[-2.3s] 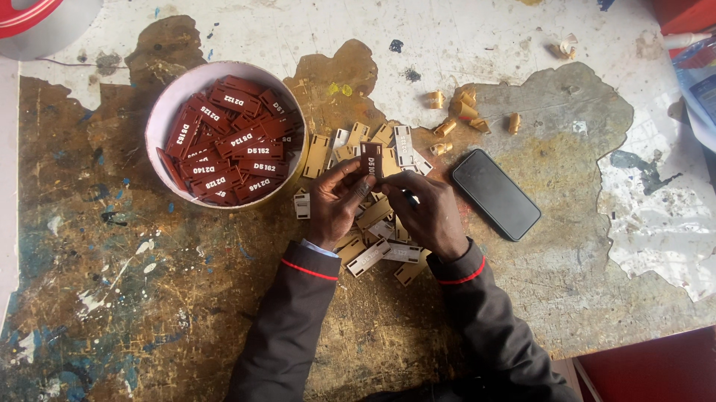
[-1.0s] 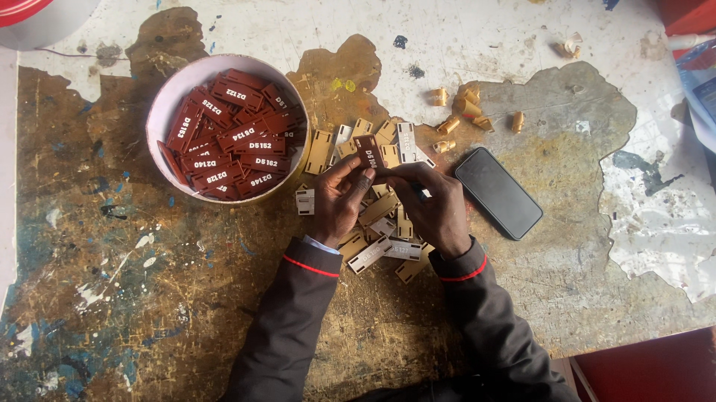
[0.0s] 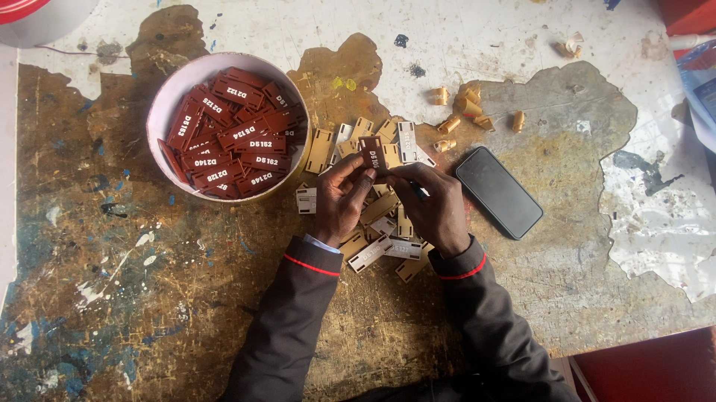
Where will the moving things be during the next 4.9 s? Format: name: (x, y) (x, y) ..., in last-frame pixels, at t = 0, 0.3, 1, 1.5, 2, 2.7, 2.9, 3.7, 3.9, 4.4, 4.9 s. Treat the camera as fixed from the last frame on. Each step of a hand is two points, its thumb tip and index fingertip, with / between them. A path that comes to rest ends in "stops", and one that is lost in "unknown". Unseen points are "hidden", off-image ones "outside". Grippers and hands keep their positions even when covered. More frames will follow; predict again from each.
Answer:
maroon tag marked D5 108: (373, 157) (372, 158) (375, 158) (375, 160) (376, 161) (377, 159) (374, 158) (398, 169) (401, 169) (405, 163) (364, 153)
teal and red utility knife: hidden hidden hidden hidden (414, 189) (416, 188) (414, 189) (424, 202) (425, 202) (426, 198) (412, 194)
left hand: (372, 171)/(379, 158) (374, 170)/(380, 157) (374, 170)/(382, 158) (375, 170)/(380, 159) (377, 170)/(383, 160) (378, 174)/(383, 160) (376, 171)/(382, 158) (384, 170)/(398, 169) (348, 161)/(386, 167) (401, 189)/(395, 139) (364, 164)/(371, 130)
right hand: (389, 181)/(387, 173) (385, 183)/(382, 176) (387, 179)/(387, 173) (388, 180)/(387, 176) (388, 180)/(386, 175) (391, 180)/(388, 175) (388, 181)/(384, 177) (393, 172)/(399, 168) (399, 169)/(399, 164) (403, 163)/(408, 162) (377, 182)/(389, 168)

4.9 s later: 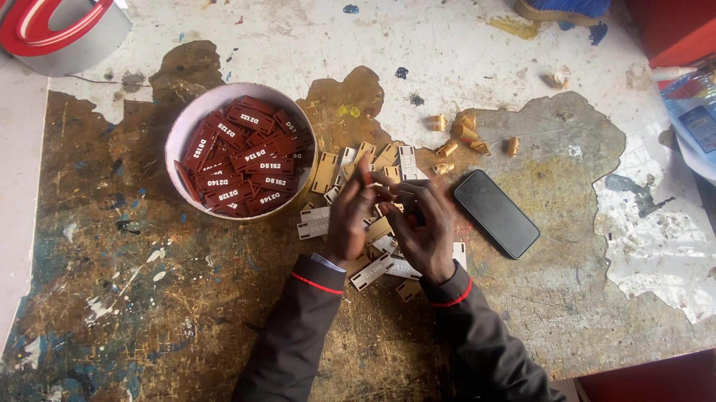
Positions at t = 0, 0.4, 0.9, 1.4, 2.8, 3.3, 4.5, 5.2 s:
maroon tag marked D5 108: (367, 176) (350, 174) (356, 168) (385, 187) (392, 187) (394, 185) (399, 182) (398, 181)
teal and red utility knife: (412, 214) (422, 221) (425, 202) (426, 200) (432, 201) (434, 200) stops
left hand: (367, 187)/(374, 155) (343, 183)/(360, 161) (352, 180)/(350, 146) (387, 195)/(376, 164) (365, 185)/(369, 177) (350, 177)/(356, 177) (361, 182)/(358, 165) (385, 197)/(377, 162)
right hand: (379, 204)/(390, 190) (420, 195)/(426, 185) (396, 196)/(411, 182) (411, 186)/(412, 178) (410, 187)/(423, 179) (411, 187)/(424, 178) (420, 180)/(432, 174) (418, 180)/(430, 173)

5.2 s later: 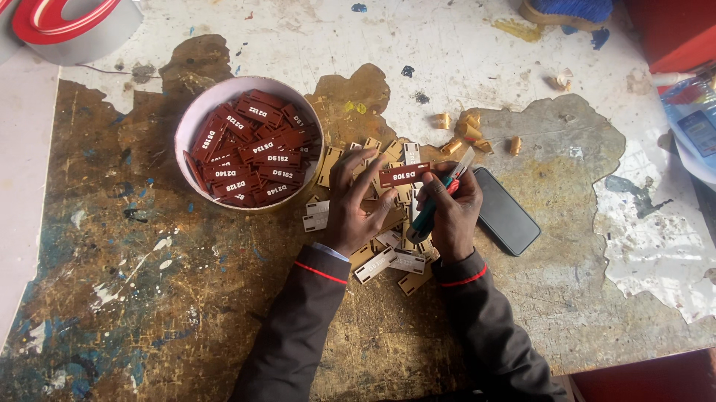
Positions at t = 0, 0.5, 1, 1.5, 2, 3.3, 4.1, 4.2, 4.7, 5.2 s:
maroon tag marked D5 108: (405, 175) (390, 168) (365, 146) (236, 110) stops
teal and red utility knife: (444, 192) (443, 191) (431, 202) (436, 190) (447, 189) (423, 187) (413, 226) stops
maroon tag with pale film covering: hidden hidden hidden hidden (369, 182) (377, 183) stops
left hand: (392, 191)/(386, 155) (370, 178)/(378, 167) (354, 168)/(349, 147) (335, 164)/(324, 139) (387, 172)/(377, 164) (386, 181)/(388, 172) (393, 180)/(396, 179) (392, 180)/(395, 179) stops
right hand: (425, 175)/(437, 168) (425, 178)/(431, 174) (402, 191)/(426, 180) (407, 188)/(424, 177) (417, 187)/(433, 174) (407, 182)/(418, 157) (400, 188)/(391, 190) (397, 190)/(391, 191) stops

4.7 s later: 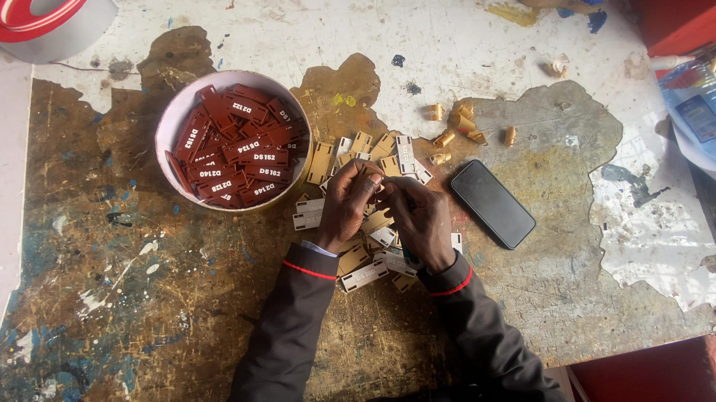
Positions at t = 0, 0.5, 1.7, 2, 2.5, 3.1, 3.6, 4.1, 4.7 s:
maroon tag with pale film covering: (371, 179) (370, 179) (377, 168) (384, 171) (390, 171) (385, 167) (393, 173) (376, 170) (332, 159)
tan backing paper strip: hidden hidden hidden hidden hidden (397, 183) (399, 188) (384, 191) (386, 212)
left hand: (380, 175)/(383, 178) (380, 177)/(382, 179) (374, 172)/(392, 165) (374, 172)/(398, 165) (382, 178)/(403, 171) (372, 170)/(397, 157) (378, 177)/(406, 166) (363, 167)/(386, 156) (321, 154)/(337, 134)
right hand: (384, 189)/(375, 187) (385, 189)/(375, 192) (393, 185)/(386, 185) (396, 182)/(395, 182) (396, 179)/(405, 191) (387, 186)/(400, 173) (395, 183)/(391, 190) (389, 193)/(384, 198) (408, 193)/(403, 197)

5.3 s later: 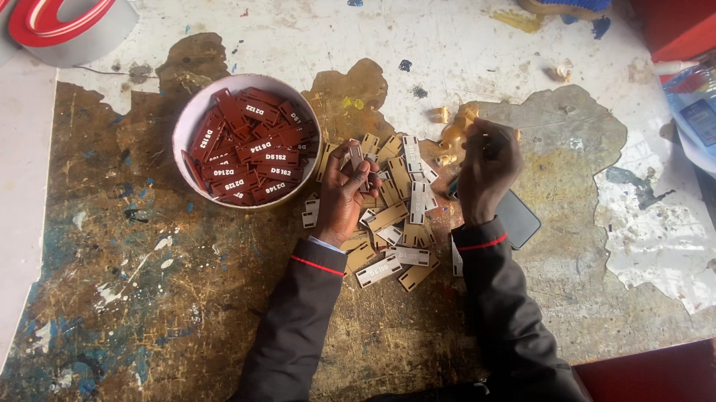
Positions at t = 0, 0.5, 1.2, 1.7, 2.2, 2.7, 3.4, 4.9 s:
teal and red utility knife: (461, 176) (468, 161) (460, 149) (406, 184) (401, 191) hidden hidden hidden
maroon tag with pale film covering: (358, 160) (363, 161) (365, 162) (367, 168) (372, 177) (378, 174) (377, 179) (375, 183)
left hand: (365, 164)/(355, 146) (376, 170)/(368, 149) (374, 170)/(370, 149) (372, 168)/(373, 161) (380, 173)/(378, 174) (382, 173)/(388, 170) (383, 175)/(390, 174) (381, 179)/(388, 179)
right hand: (478, 129)/(475, 122) (445, 163)/(460, 145) (445, 149)/(454, 125) (393, 190)/(391, 178) (396, 180)/(394, 179) (401, 179)/(394, 177) (396, 182)/(391, 181) (395, 188)/(388, 188)

